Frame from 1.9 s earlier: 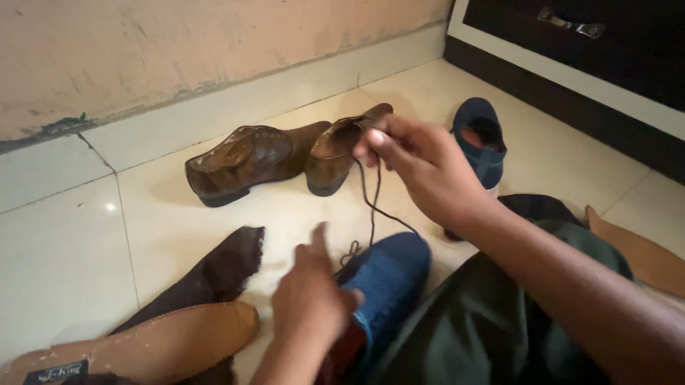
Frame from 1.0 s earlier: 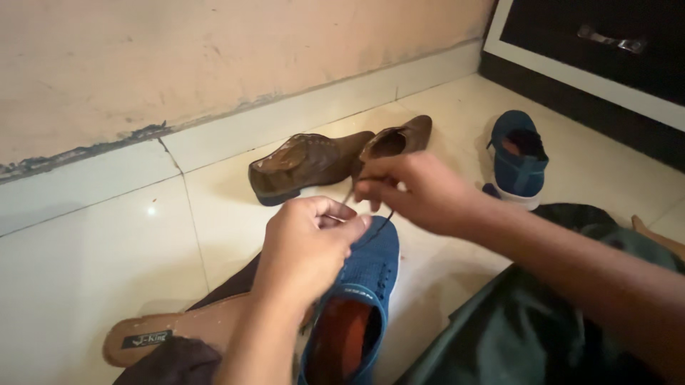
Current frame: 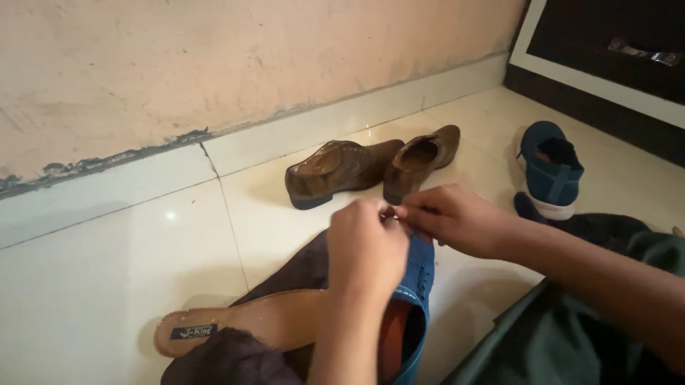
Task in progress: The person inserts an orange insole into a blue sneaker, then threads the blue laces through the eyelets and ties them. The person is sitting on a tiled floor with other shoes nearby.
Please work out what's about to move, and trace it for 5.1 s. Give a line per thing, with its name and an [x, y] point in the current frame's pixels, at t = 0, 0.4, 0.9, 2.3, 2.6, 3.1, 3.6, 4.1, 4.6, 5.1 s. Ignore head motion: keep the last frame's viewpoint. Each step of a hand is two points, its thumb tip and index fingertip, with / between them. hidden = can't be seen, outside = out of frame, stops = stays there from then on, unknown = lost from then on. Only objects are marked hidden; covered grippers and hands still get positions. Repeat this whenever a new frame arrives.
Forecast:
blue sneaker: [412, 299] [412, 299] [412, 299] [412, 299] [423, 300] [422, 300] [407, 255] [416, 275] [404, 285] [405, 269]
dark brown shoelace: [390, 214] [402, 219] [439, 243] [393, 229] [396, 231] [397, 229] [385, 239] [377, 244] [366, 248] [363, 250]
left hand: [397, 214]/[399, 213] [383, 224]/[387, 197] [431, 242]/[432, 241] [431, 272]/[430, 271] [429, 275]/[430, 274] [434, 272]/[432, 269] [435, 279]/[440, 255] [435, 271]/[426, 258] [425, 274]/[414, 256] [413, 292]/[398, 254]
right hand: [402, 214]/[423, 233] [433, 224]/[428, 232] [443, 249]/[440, 245] [444, 279]/[438, 239] [450, 279]/[442, 258] [448, 273]/[444, 257] [446, 272]/[443, 253] [442, 272]/[437, 263] [445, 274]/[439, 270] [434, 280]/[431, 259]

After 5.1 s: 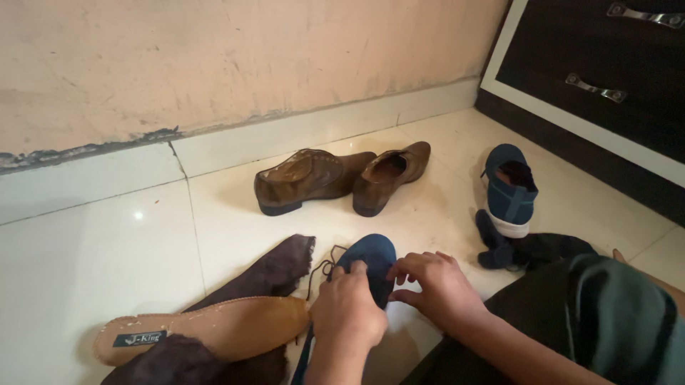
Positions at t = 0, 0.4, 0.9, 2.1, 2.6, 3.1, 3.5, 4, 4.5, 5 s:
blue sneaker: [364, 289] [364, 291] [344, 273] [360, 281] [363, 293] [374, 289] [377, 295] [380, 302] [375, 298] [382, 301]
dark brown shoelace: [323, 267] [322, 271] [421, 240] [391, 257] [391, 228] [307, 294] [304, 300] [312, 297] [394, 217] [427, 118]
left hand: [370, 313]/[358, 273] [372, 308]/[360, 278] [355, 296]/[334, 257] [371, 285]/[331, 241] [361, 270]/[344, 273] [349, 251]/[352, 258] [363, 257]/[343, 250] [375, 260]/[361, 240] [400, 214]/[392, 221] [429, 59]/[421, 147]
right hand: [392, 301]/[390, 279] [398, 289]/[392, 283] [482, 220]/[479, 212] [406, 266]/[404, 266] [402, 259]/[394, 246] [376, 255]/[365, 219] [379, 257]/[366, 217] [369, 234]/[349, 220] [379, 255]/[373, 192] [374, 246]/[373, 236]

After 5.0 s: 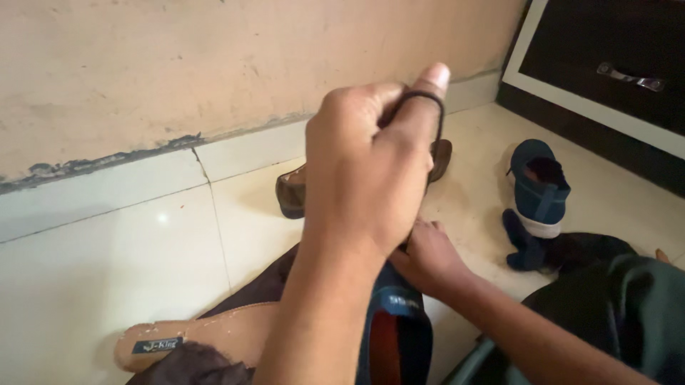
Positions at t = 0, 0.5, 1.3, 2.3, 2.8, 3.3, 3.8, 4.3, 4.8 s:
blue sneaker: [398, 305] [400, 303] [391, 287] [405, 280] stops
dark brown shoelace: [437, 118] [336, 232] [417, 234] [274, 262] stops
blue shoelace: [545, 267] [545, 267] [545, 267] [545, 267] [496, 245] [438, 219] [329, 242] [384, 236] [371, 232]
left hand: [437, 56]/[431, 149] [391, 258]/[357, 216] [398, 270]/[362, 229] [441, 257]/[434, 222] [533, 248]/[524, 254] [396, 208]/[401, 226] [231, 185]/[234, 189] [373, 226]/[360, 238] [326, 237]/[328, 235]
right hand: [388, 250]/[386, 240] [394, 233]/[389, 236] [452, 132]/[424, 154] [529, 201]/[525, 192] [522, 202]/[517, 196] [454, 220]/[446, 233] [412, 236]/[407, 257] [394, 250]/[392, 264] [414, 227]/[409, 243]

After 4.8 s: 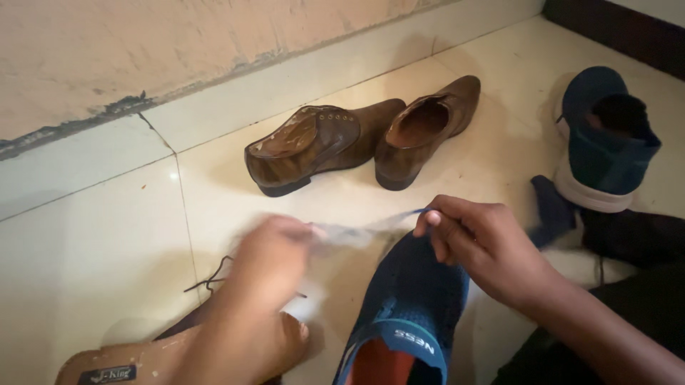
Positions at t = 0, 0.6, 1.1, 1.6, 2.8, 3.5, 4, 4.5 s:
blue sneaker: [407, 315] [407, 315] [407, 315] [407, 315] [424, 302] [427, 305] [429, 309] [435, 319]
blue shoelace: [369, 227] [413, 245] [351, 240] [414, 259] [369, 262] [330, 255] [336, 261] [330, 259]
left hand: [309, 230]/[315, 223] [419, 230]/[395, 242] [303, 222]/[288, 239] [411, 267]/[394, 262] [384, 270]/[379, 267] [395, 274]/[392, 259] [390, 285]/[397, 287] [419, 283]/[390, 250]
right hand: [431, 216]/[424, 236] [408, 254]/[402, 251] [424, 258]/[413, 258] [421, 267]/[417, 268] [430, 280]/[418, 243] [437, 295]/[431, 275] [428, 290]/[428, 273] [441, 283]/[439, 275]

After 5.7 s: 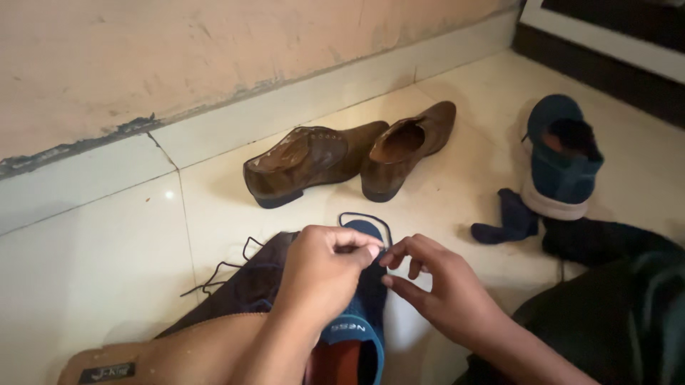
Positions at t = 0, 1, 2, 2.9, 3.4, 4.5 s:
blue sneaker: [359, 315] [359, 315] [374, 296] [366, 291] [385, 300] [376, 304]
blue shoelace: [369, 227] [368, 220] [347, 230] [316, 261] [464, 264] [408, 242]
left hand: [373, 250]/[376, 249] [367, 275]/[369, 276] [378, 289]/[378, 291] [372, 294]/[374, 287] [392, 302]/[352, 246] [343, 290]/[341, 275]
right hand: [385, 284]/[387, 265] [386, 303]/[389, 291] [395, 293]/[394, 272] [396, 295]/[392, 289] [529, 224]/[534, 218] [428, 258]/[436, 269]

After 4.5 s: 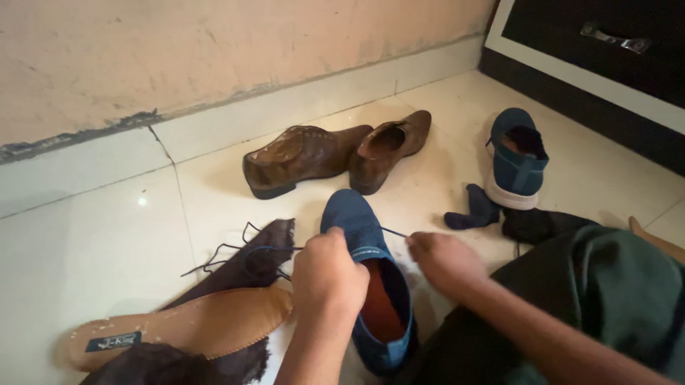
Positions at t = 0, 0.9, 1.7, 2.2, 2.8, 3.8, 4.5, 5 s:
blue sneaker: [369, 278] [355, 280] [364, 245] stops
blue shoelace: [394, 232] [419, 221] [337, 205] [359, 203] [348, 211] [369, 216] [307, 223] [355, 219]
left hand: [342, 264]/[340, 252] [332, 271]/[327, 261] [333, 243]/[332, 242] [339, 171]/[345, 162] [328, 185]/[330, 195] [360, 181]/[348, 209] [270, 186]/[249, 201] [358, 181]/[330, 209]
right hand: [412, 244]/[418, 256] [479, 198]/[485, 195] [384, 245]/[363, 230] [378, 217]/[374, 245] [372, 218]/[378, 237] [362, 227]/[345, 224] [360, 234]/[357, 251] [356, 234]/[356, 247]

